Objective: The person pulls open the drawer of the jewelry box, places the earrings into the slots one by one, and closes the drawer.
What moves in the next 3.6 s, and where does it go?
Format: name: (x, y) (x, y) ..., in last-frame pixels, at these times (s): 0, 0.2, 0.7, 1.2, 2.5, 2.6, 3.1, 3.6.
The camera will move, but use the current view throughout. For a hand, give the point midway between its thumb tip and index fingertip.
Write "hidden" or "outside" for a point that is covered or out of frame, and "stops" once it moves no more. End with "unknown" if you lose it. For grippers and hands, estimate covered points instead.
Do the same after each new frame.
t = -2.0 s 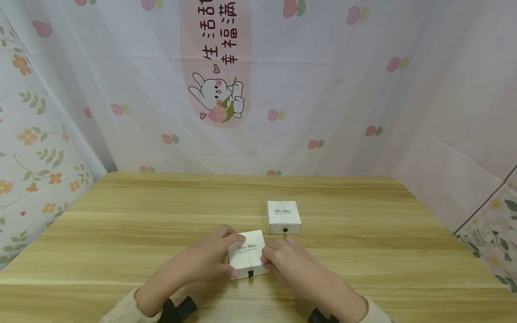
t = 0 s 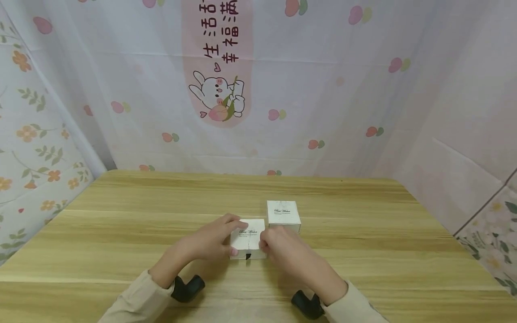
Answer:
white jewelry box with black pull tab: (248, 238) (249, 235) (249, 227) (250, 220) (250, 217) stops
left hand: (244, 239) (244, 236) (246, 228) (246, 222) (247, 218) (248, 218) unknown
right hand: (269, 251) (269, 248) (269, 239) (271, 234) (280, 214) stops

